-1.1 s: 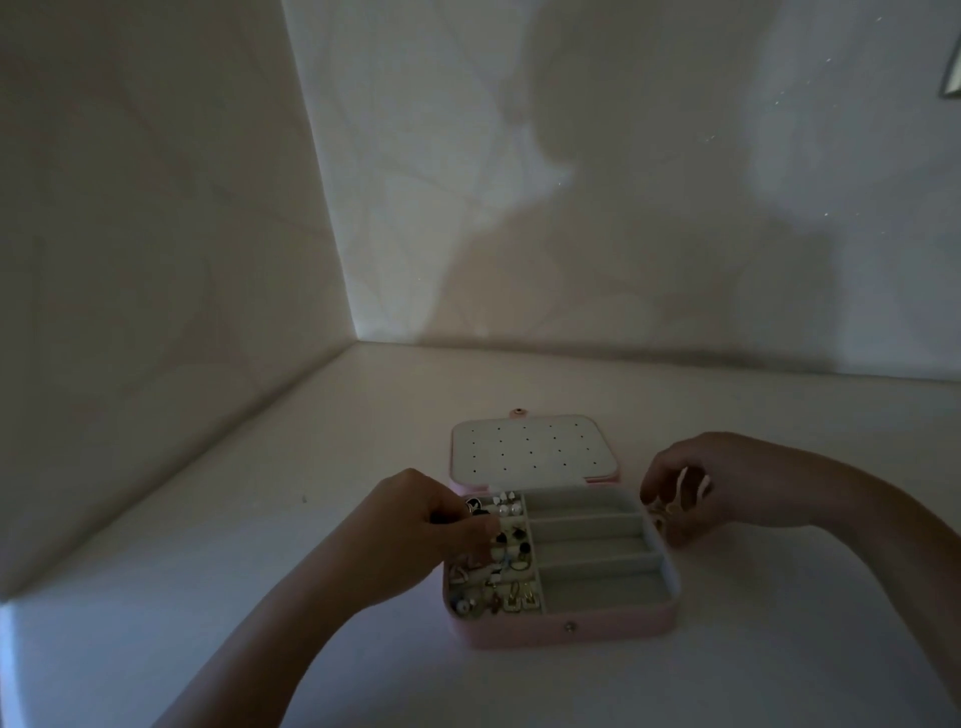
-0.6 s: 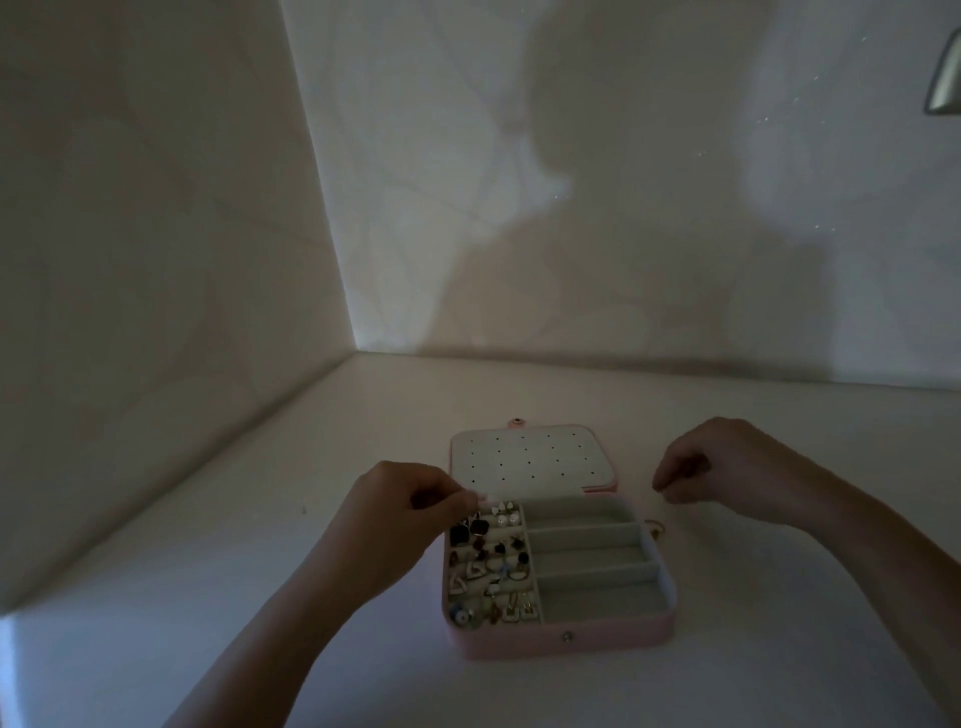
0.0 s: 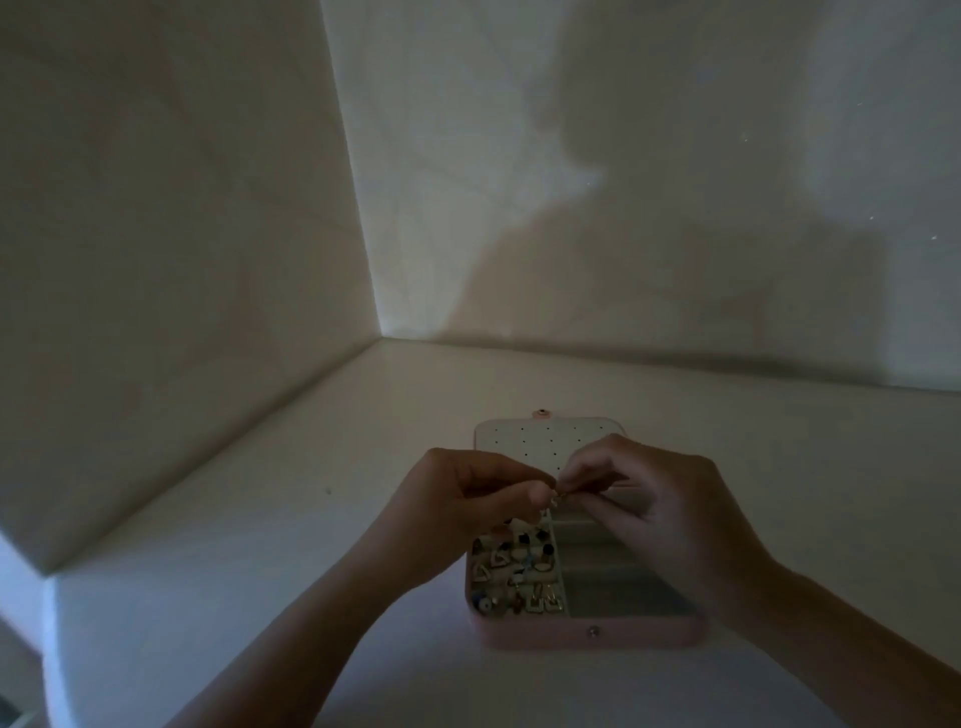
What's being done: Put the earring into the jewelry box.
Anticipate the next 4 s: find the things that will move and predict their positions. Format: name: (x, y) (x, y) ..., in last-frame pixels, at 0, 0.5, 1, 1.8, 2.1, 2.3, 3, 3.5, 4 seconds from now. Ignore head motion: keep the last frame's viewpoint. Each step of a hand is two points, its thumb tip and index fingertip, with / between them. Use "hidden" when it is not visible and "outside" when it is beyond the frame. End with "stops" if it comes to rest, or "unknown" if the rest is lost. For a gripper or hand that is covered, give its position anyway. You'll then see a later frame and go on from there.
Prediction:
small stud earring: (554, 494) (544, 506) (536, 499) (488, 586) (496, 560) (500, 549) (515, 509) (518, 521) (520, 527)
left hand: (551, 493)/(561, 488) (537, 517)/(543, 513) (536, 526)/(539, 520) (487, 582)/(481, 583) (498, 558)/(491, 558) (499, 549)/(492, 549) (516, 505)/(513, 505) (521, 516)/(512, 516) (521, 521)/(513, 519)
right hand: (554, 514)/(555, 479) (544, 521)/(551, 507) (541, 524)/(558, 506) (573, 491)/(559, 483) (571, 494)/(558, 490) (574, 493)/(557, 489) (595, 497)/(574, 489) stops

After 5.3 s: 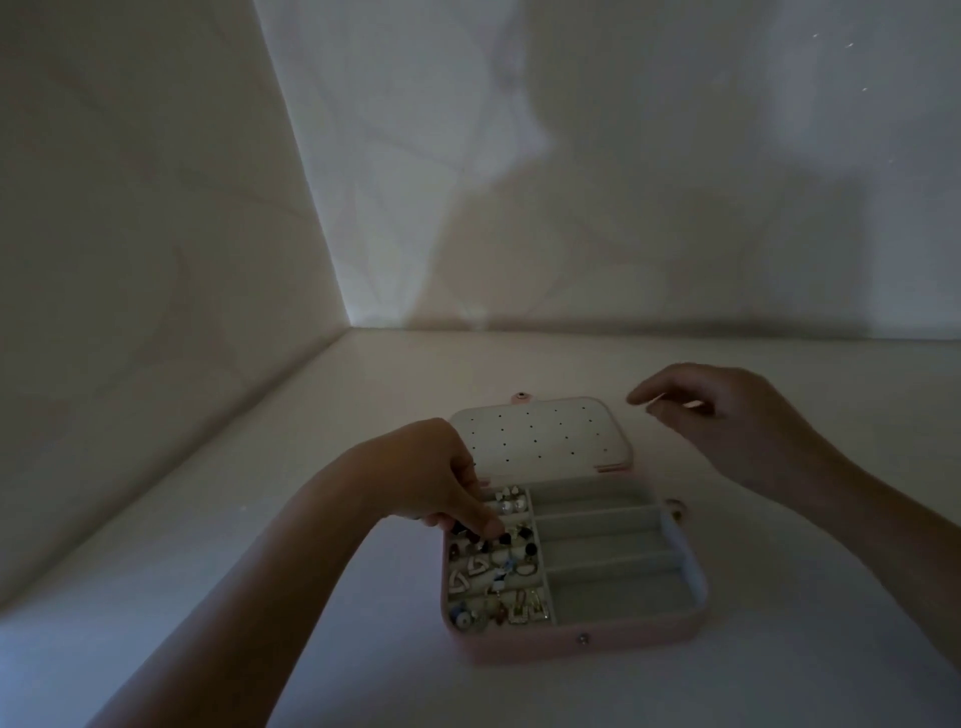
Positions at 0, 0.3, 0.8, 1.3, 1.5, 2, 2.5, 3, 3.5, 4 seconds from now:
pink jewelry box: (560, 537) (560, 537) (562, 536) (559, 523) (559, 511) (559, 532) (579, 572) (594, 548) (628, 457) (635, 363)
gold ring: (676, 510) (676, 510) (661, 465) (591, 495) (594, 490) (596, 518) hidden hidden hidden hidden
left hand: (505, 526)/(474, 513) (475, 465)/(445, 490) (463, 458)/(454, 483) (461, 464)/(466, 474) (457, 462)/(465, 459) (414, 334)/(453, 384) (616, 647)/(571, 447) (626, 648)/(595, 443) (661, 530)/(634, 382) (653, 401)/(652, 319)
right hand: (652, 404)/(626, 402) (692, 469)/(679, 456) (658, 468)/(657, 468) (592, 498)/(574, 492) (592, 491)/(587, 489) (722, 415)/(663, 390) (682, 505)/(619, 464) (663, 496)/(629, 449) (695, 412)/(684, 378) (748, 385)/(748, 383)

